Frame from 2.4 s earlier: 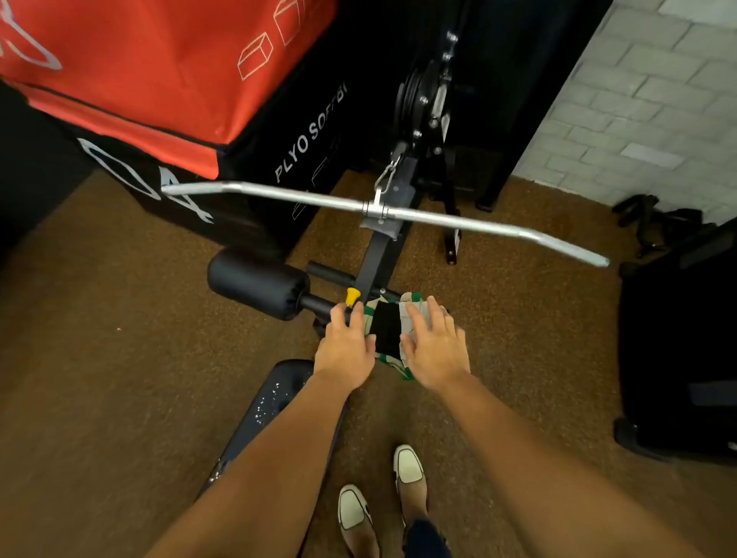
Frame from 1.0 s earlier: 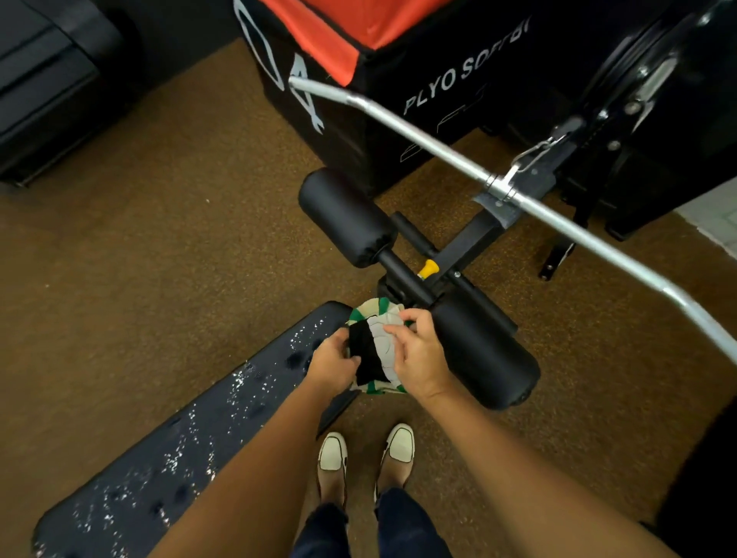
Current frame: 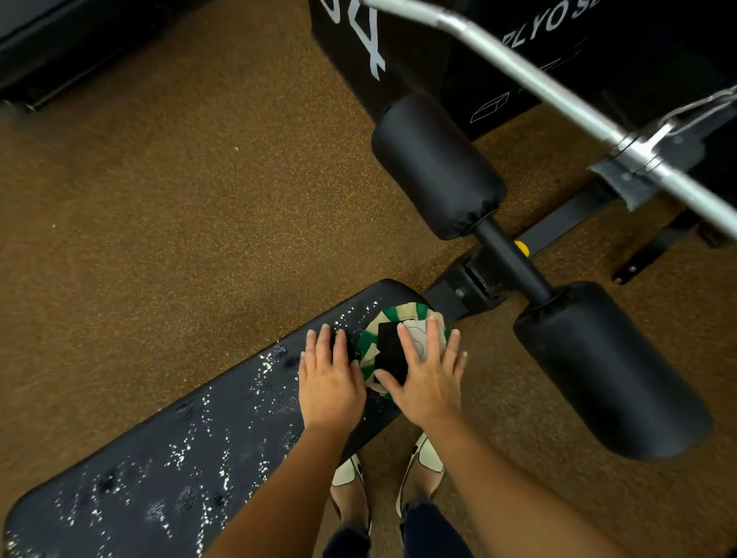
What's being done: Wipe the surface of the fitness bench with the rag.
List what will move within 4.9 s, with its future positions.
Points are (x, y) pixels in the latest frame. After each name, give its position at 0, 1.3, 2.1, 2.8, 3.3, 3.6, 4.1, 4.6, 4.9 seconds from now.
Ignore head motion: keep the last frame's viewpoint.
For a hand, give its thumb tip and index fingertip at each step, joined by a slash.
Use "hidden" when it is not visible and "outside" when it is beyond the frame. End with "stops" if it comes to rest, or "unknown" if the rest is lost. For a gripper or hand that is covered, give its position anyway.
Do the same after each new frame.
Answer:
green and beige patchwork rag: (403, 347) (377, 325) (358, 333) (363, 330) (385, 322) (370, 333) (394, 298) (403, 303) (402, 297)
left hand: (355, 362)/(339, 337) (326, 348)/(309, 321) (315, 350)/(307, 320) (320, 348)/(308, 323) stops
right hand: (377, 371)/(402, 325) (358, 336)/(368, 301) (343, 353)/(340, 317) (347, 348)/(345, 316) (377, 340)/(373, 304) (363, 353)/(353, 322) (379, 280)/(395, 284) (391, 286)/(409, 295) (376, 289)/(394, 281)

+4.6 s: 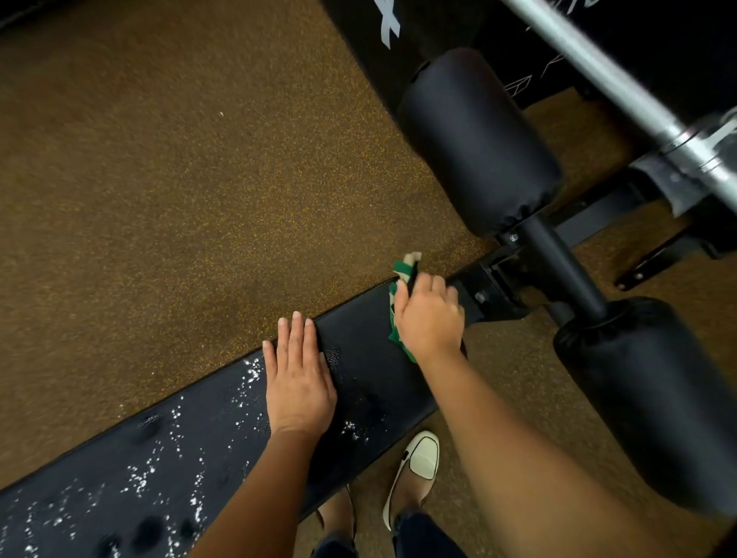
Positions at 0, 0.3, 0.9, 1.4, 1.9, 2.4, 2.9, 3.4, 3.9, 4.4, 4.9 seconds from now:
green and beige patchwork rag: (417, 306) (415, 298) (439, 334) (444, 369) (441, 367) (405, 391) (415, 363) (371, 402) (378, 367) (347, 389) (348, 420)
left hand: (318, 353)/(303, 322) (319, 352)/(304, 320) (318, 352)/(304, 321) (317, 354)/(303, 321) (319, 356)/(303, 322) (317, 361)/(302, 326) (315, 370)/(300, 334) (309, 378)/(293, 340) (288, 389)/(268, 355) (273, 406)/(250, 372) (271, 408)/(249, 374)
right hand: (405, 285)/(423, 296) (387, 288)/(406, 279) (440, 301)/(455, 311) (462, 349)/(480, 359) (420, 367)/(449, 350) (389, 412)/(403, 368) (387, 368)/(417, 334) (359, 427)/(352, 382) (360, 382)/(364, 342) (324, 407)/(326, 363) (340, 448)/(327, 405)

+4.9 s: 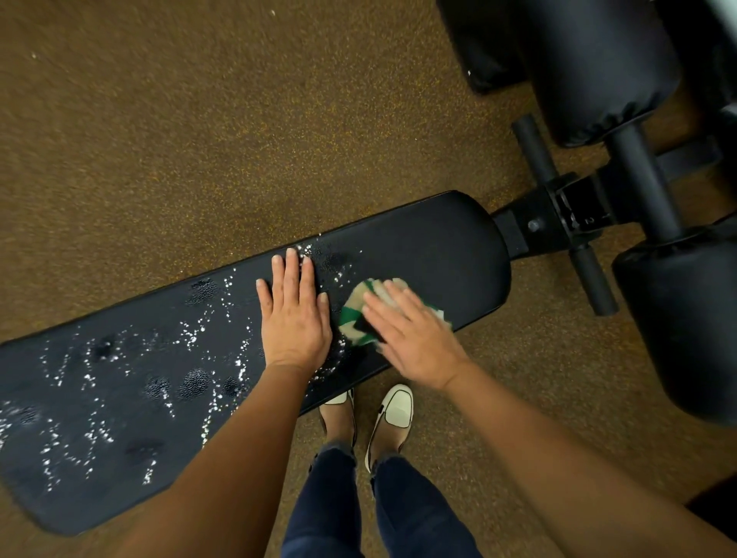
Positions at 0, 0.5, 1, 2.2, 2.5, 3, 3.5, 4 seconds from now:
green and beige patchwork rag: (389, 316) (402, 279) (392, 302) (408, 320) (444, 314) (395, 350) (369, 365) (395, 337)
left hand: (320, 291)/(300, 259) (320, 291)/(300, 259) (320, 294)/(299, 260) (325, 297)/(323, 258) (320, 301)/(320, 261) (317, 302)/(317, 261) (318, 303)/(318, 263) (313, 304)/(312, 264)
right hand: (378, 339)/(370, 301) (386, 292)/(393, 255) (366, 312)/(379, 275) (383, 323)/(419, 308) (425, 313)/(460, 315) (393, 343)/(432, 354) (370, 355)/(412, 362) (368, 341)/(399, 320)

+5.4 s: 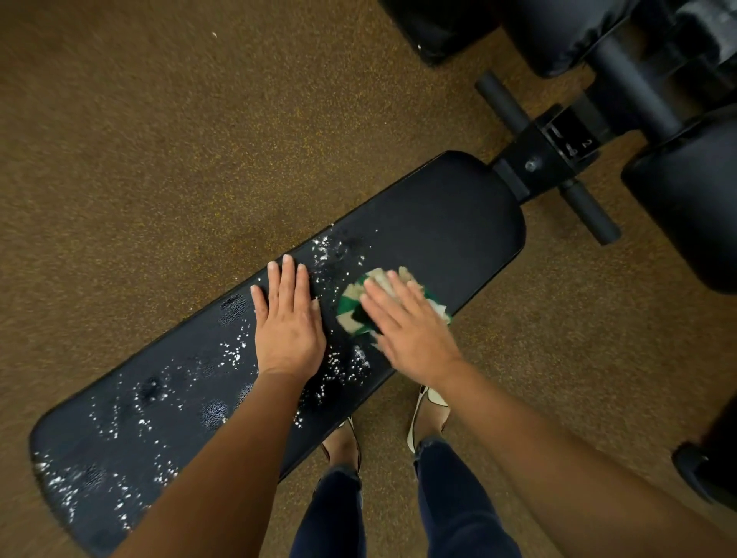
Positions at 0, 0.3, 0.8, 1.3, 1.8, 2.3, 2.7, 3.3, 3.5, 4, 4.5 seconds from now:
green and beige patchwork rag: (389, 308) (370, 281) (378, 264) (362, 246) (339, 266) (357, 247) (357, 243) (361, 254) (345, 244) (346, 232) (318, 244)
left hand: (310, 298)/(293, 264) (305, 298)/(287, 265) (298, 297)/(279, 265) (292, 296)/(270, 266) (286, 297)/(269, 268) (285, 299)/(269, 269) (284, 298)/(269, 270) (285, 299)/(268, 270) stops
right hand: (376, 330)/(369, 291) (348, 300)/(347, 260) (362, 281)/(358, 244) (328, 250)/(337, 216) (324, 294)/(317, 259) (339, 258)/(341, 227) (332, 251)/(339, 219) (350, 274)/(340, 242) (313, 251)/(320, 226) (310, 223)/(341, 234) (279, 242)/(304, 243)

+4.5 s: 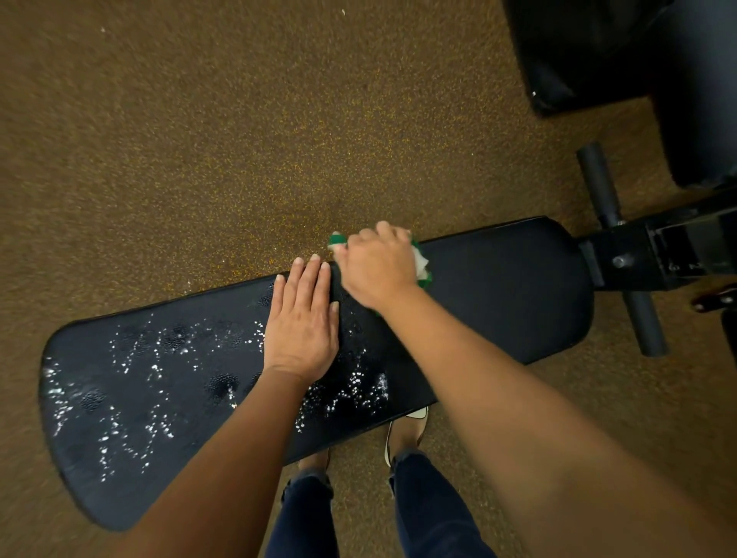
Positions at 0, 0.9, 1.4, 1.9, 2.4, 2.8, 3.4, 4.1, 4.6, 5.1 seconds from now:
green and beige patchwork rag: (381, 259) (411, 266) (407, 266) (391, 264) (455, 260) (440, 282) (421, 297) (464, 312) (438, 347) (435, 359)
right hand: (347, 244)/(367, 252) (396, 266)/(397, 262) (391, 267)/(393, 263) (358, 250)/(379, 260) (427, 250)/(437, 227) (423, 296)/(423, 262) (394, 306)/(400, 268) (439, 306)/(457, 275) (413, 357)/(424, 317) (416, 376)/(416, 336)

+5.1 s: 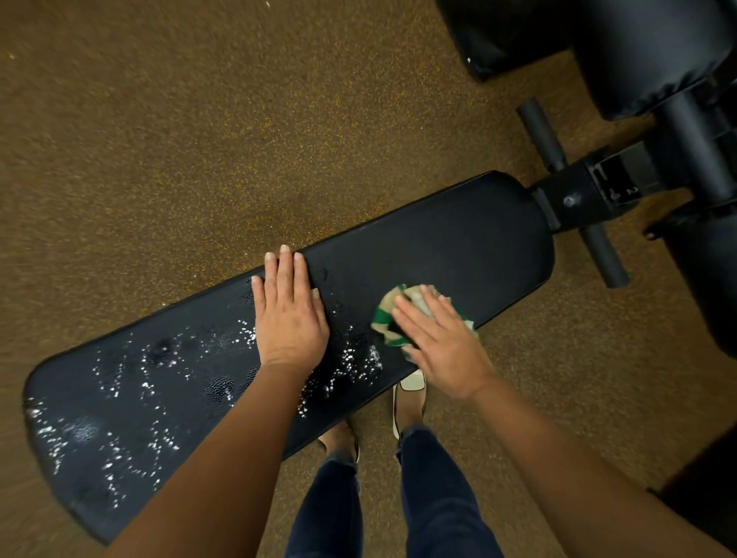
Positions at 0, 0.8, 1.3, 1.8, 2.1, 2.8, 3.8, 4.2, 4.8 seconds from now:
green and beige patchwork rag: (418, 322) (331, 290) (307, 309) (293, 307) (294, 316) (269, 295) (274, 283) (286, 268) (238, 279)
left hand: (312, 289)/(292, 257) (296, 255)/(293, 237) (290, 278)/(273, 264) (328, 293)/(308, 260) (336, 304)/(306, 279) (293, 278)/(265, 259) (295, 283)/(274, 263) (307, 268)/(288, 251) (260, 249)/(245, 264)
right hand: (404, 341)/(397, 304) (353, 275)/(356, 250) (363, 296)/(350, 275) (362, 269)/(351, 239) (361, 267)/(353, 236) (360, 269)/(356, 233) stops

